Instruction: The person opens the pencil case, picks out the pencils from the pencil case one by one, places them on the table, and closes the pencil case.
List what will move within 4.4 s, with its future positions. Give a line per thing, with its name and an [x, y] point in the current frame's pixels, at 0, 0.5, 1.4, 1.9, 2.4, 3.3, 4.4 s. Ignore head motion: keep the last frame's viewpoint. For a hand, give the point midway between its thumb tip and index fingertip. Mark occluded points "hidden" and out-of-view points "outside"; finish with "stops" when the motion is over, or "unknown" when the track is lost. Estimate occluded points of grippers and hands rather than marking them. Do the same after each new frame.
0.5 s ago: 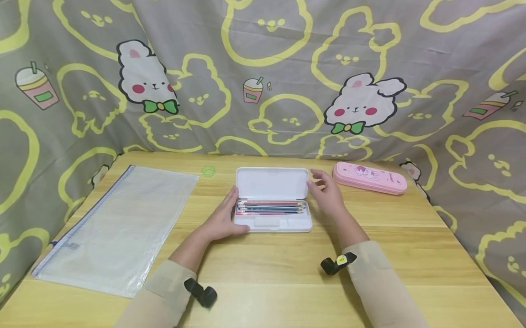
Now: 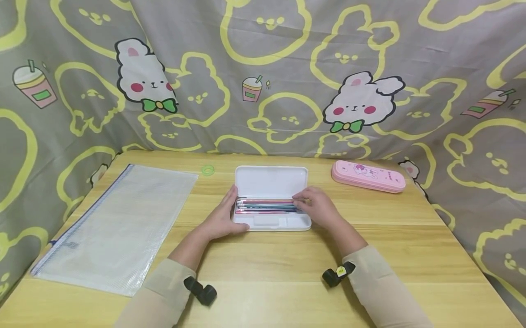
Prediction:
red pencil: [270, 200] [270, 200] [295, 194] [357, 202] [368, 207] stops
right hand: [294, 202] [291, 204] [318, 200] [378, 209] [390, 214] [347, 201] [289, 207]

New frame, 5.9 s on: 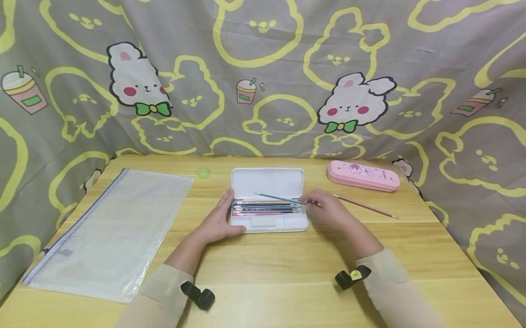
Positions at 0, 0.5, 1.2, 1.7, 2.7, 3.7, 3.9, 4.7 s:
teal pencil: [286, 200] [344, 203] [364, 211] stops
dark navy pencil: hidden hidden hidden hidden [267, 205] [268, 206] [267, 205] [290, 200]
right hand: [306, 204] [365, 212] [383, 220] [368, 211] [288, 206] [282, 209] [283, 209] [308, 204]

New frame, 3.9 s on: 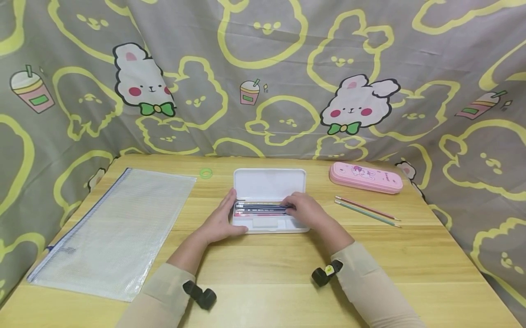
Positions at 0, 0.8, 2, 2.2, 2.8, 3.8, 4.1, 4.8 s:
dark navy pencil: [270, 206] [292, 201] [366, 217] stops
right hand: [285, 210] [310, 206] [384, 225] [385, 226] [384, 226] [306, 207] [291, 209] [287, 211]

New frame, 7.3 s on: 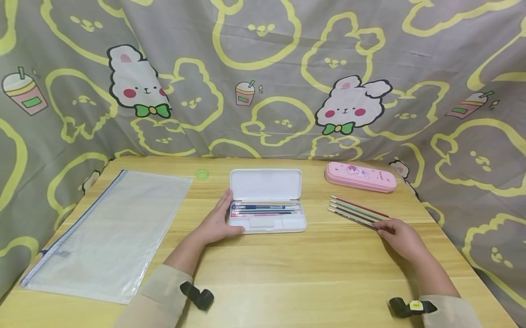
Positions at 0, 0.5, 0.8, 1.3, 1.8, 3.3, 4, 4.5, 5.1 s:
light blue-green pencil: hidden hidden hidden hidden [266, 210] [266, 210] [295, 202] [334, 210] [357, 225]
right hand: [379, 231] [378, 231] [371, 225] [335, 211] [295, 208] [286, 211] [315, 208] [354, 219] [379, 235]

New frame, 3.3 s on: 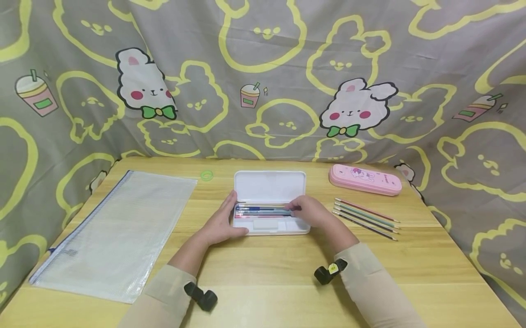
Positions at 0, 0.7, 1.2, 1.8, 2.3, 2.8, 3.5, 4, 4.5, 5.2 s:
light blue-green pencil: [270, 211] [299, 204] [338, 213] [362, 228] [364, 230] stops
right hand: [289, 213] [319, 211] [358, 222] [383, 238] [385, 241] [382, 239] [327, 214] [295, 212] [290, 215] [289, 214]

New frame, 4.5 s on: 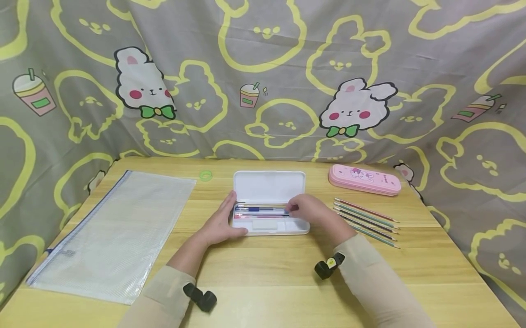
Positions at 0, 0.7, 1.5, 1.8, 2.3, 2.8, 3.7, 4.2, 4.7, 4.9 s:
dark blue pencil: [270, 215] [270, 213] [291, 208] [311, 210] [346, 224] [361, 234] stops
right hand: [289, 215] [288, 215] [308, 211] [333, 217] [368, 234] [385, 247] [375, 239] [325, 216] [295, 210] [292, 210]

